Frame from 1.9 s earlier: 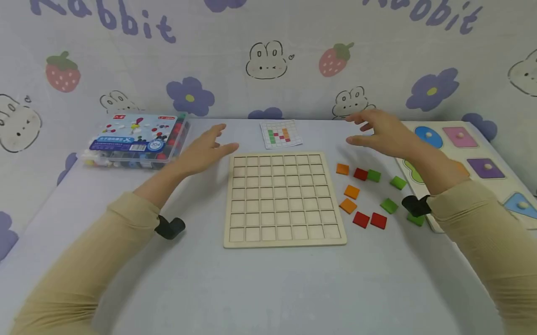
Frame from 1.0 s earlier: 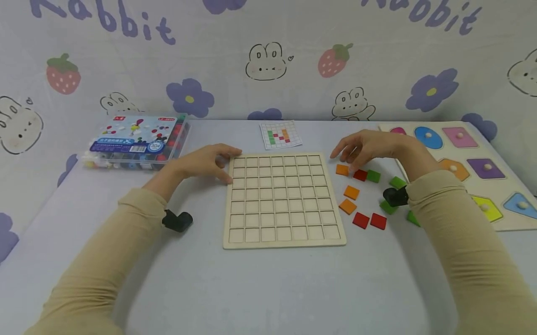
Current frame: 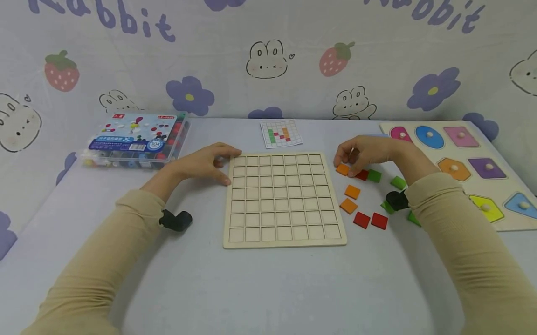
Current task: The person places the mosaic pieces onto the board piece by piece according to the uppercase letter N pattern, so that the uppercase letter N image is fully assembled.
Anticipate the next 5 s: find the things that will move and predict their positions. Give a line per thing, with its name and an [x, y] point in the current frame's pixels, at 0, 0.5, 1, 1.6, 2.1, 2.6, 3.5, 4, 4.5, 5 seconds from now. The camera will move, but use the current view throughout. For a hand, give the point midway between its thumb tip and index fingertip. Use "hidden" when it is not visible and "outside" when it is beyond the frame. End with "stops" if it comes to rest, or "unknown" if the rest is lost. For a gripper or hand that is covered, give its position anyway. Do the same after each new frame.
orange square tile: [343, 169] [345, 166] [334, 153] [309, 155] [297, 163] [293, 176] stops
right hand: [340, 172] [342, 168] [330, 154] [308, 155] [298, 162] [293, 171] [293, 175] [294, 175] [296, 171] [317, 169]

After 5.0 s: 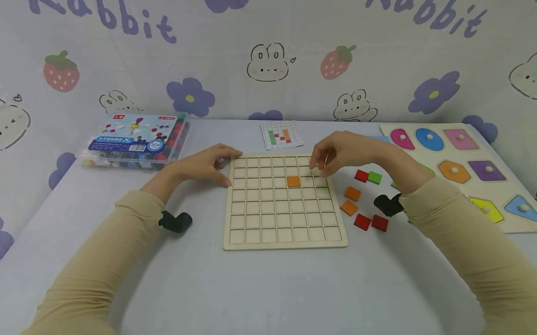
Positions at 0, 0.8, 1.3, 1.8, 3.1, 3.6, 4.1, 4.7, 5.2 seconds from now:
orange square tile: [352, 194] [352, 194] [352, 194] [352, 193] [327, 175] [304, 184] [295, 191] stops
right hand: [318, 172] [344, 186] [348, 193] [348, 193] [325, 174] [306, 179] [296, 185] stops

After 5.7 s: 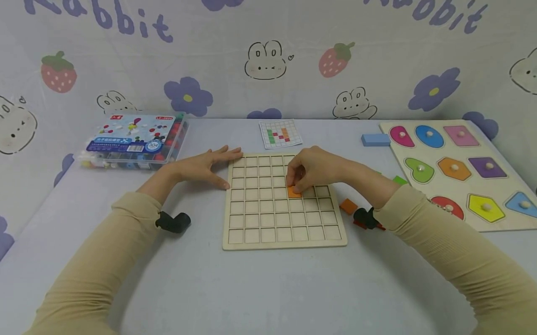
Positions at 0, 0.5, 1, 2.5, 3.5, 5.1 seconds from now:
orange square tile: [348, 207] [348, 207] [348, 207] [348, 206] [330, 185] [296, 204]
right hand: [295, 187] [308, 166] [332, 172] [345, 203] [326, 182] [296, 197]

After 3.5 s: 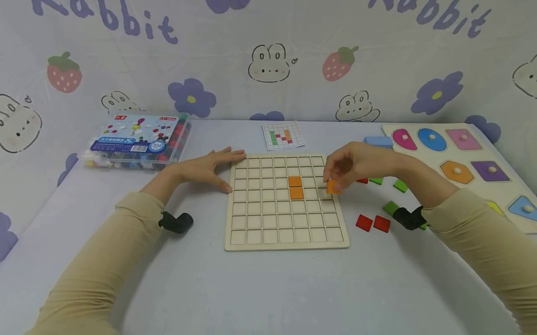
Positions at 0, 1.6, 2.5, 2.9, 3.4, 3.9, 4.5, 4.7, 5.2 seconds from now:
orange square tile: [332, 187] [298, 206] stops
right hand: [329, 184] [298, 199] [299, 200] [300, 194] [316, 172] [337, 159] [353, 169] [354, 173] [357, 179]

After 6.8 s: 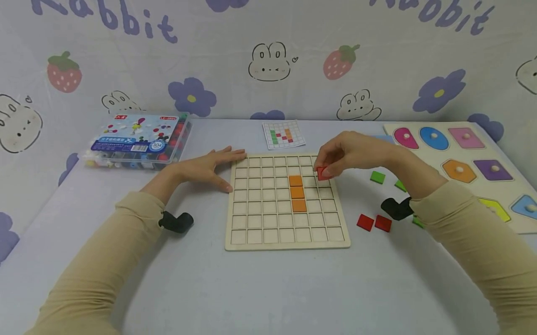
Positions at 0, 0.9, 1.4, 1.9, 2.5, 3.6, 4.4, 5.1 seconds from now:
red square tile: [323, 173] [303, 196] [301, 216] stops
right hand: [320, 173] [304, 190] [301, 207] [302, 210] [302, 211] [319, 198] [354, 210] [358, 219]

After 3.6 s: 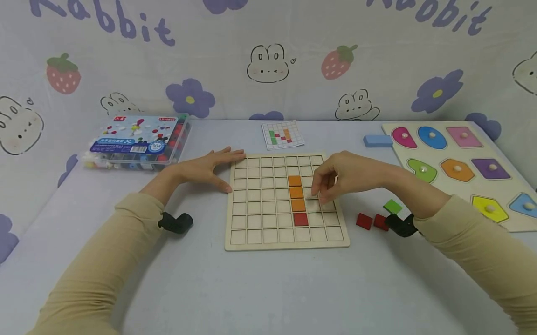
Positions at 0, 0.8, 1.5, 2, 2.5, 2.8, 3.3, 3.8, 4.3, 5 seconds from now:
red square tile: [364, 221] [364, 221] [364, 221] [363, 221] [351, 198] [334, 192] [308, 191] [286, 194] [283, 203] [283, 207]
right hand: [318, 198] [353, 210] [356, 218] [356, 216] [345, 195] [330, 190] [305, 188] [288, 188] [284, 196] [286, 201]

